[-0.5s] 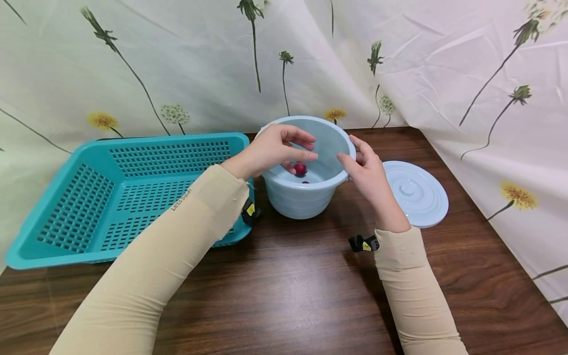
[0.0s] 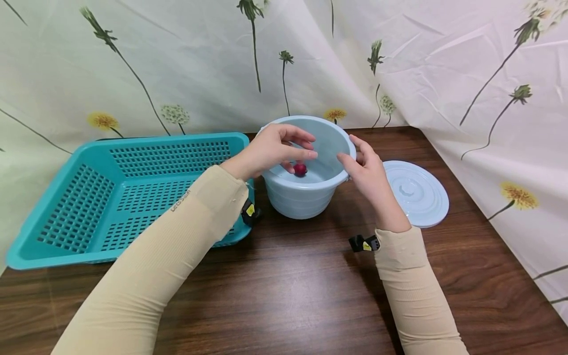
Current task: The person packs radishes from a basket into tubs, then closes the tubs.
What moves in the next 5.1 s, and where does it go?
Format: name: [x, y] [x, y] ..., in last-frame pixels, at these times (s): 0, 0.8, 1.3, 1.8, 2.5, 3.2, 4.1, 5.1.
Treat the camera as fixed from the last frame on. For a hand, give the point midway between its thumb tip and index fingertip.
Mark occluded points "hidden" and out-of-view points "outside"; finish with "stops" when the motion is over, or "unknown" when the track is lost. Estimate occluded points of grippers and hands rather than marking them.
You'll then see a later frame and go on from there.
left hand: [304, 146] [280, 126] [246, 121] [226, 131] [208, 150] [208, 166] [209, 177] [211, 174]

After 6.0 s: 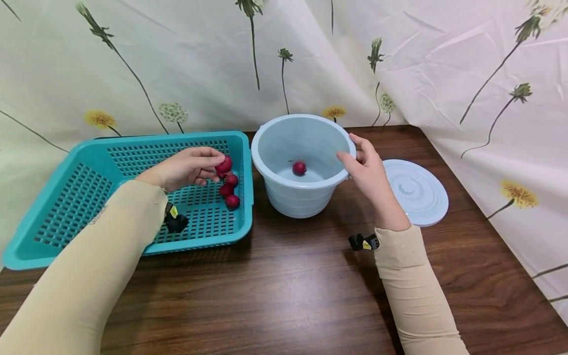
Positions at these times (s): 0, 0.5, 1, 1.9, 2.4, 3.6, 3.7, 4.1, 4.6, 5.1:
red radish: [224, 164] [240, 140] [262, 141] [293, 132] [303, 144] [303, 142] [303, 142] [301, 139] hidden hidden
left hand: [214, 158] [232, 135] [253, 135] [281, 127] [293, 138] [296, 138] [295, 138] [293, 137] stops

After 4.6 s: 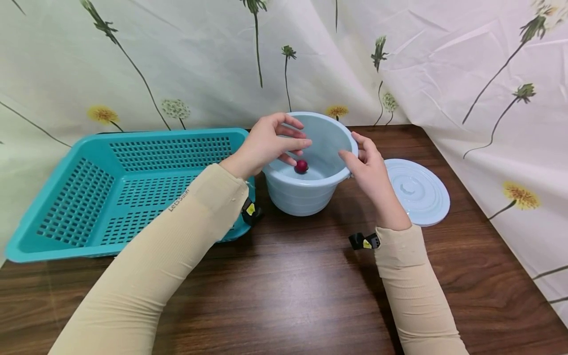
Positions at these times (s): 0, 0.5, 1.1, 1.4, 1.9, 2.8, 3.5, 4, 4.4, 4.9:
left hand: [295, 134] [295, 130] [268, 119] [247, 125] [230, 136] [215, 148] [218, 160] [214, 163] [211, 164] [211, 178]

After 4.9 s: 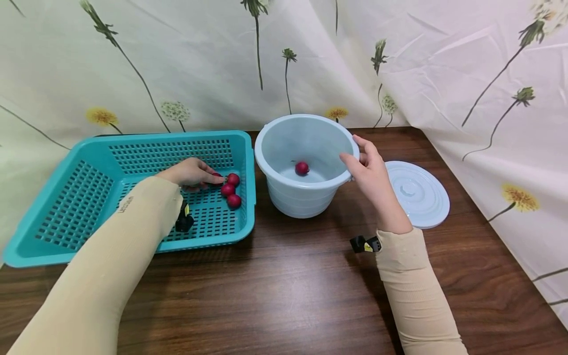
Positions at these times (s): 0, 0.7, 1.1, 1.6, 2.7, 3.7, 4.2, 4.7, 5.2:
red radish: [217, 177] [216, 177] [219, 165] [228, 149] [260, 131] [302, 124] [305, 133] [305, 135] [279, 172]
left hand: [211, 180] [210, 177] [212, 164] [221, 147] [252, 129] [294, 124] [297, 132] stops

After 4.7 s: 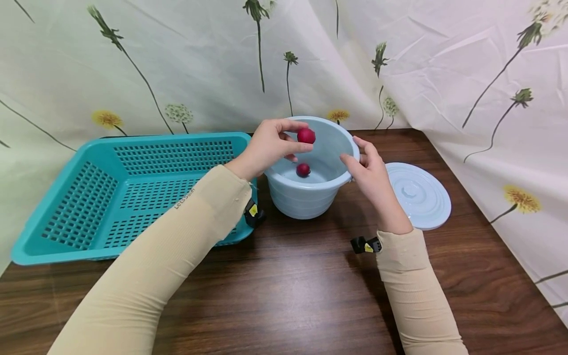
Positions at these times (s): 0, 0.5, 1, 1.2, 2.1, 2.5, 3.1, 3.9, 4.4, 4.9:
red radish: [306, 136] [281, 173] hidden hidden hidden hidden hidden hidden hidden hidden
left hand: [300, 136] [300, 138] [299, 132] [297, 126] [242, 132] [225, 147] [225, 165] [224, 176] [224, 181] [223, 183]

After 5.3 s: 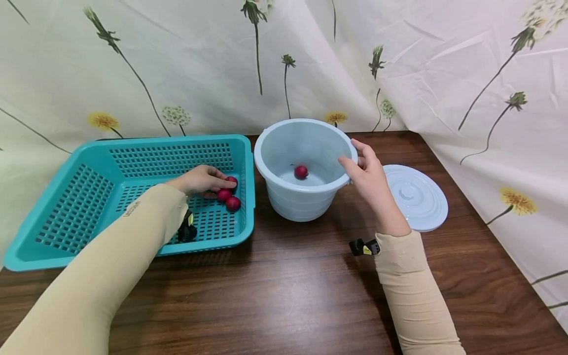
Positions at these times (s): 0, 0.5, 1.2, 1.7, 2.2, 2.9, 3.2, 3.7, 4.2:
red radish: [231, 183] [232, 170] [241, 149] [253, 143] [266, 137] [279, 137] [283, 138] [287, 141] [286, 143]
left hand: [221, 183] [221, 170] [229, 148] [241, 142] [254, 136] [267, 137] [271, 137] [274, 140] [273, 142]

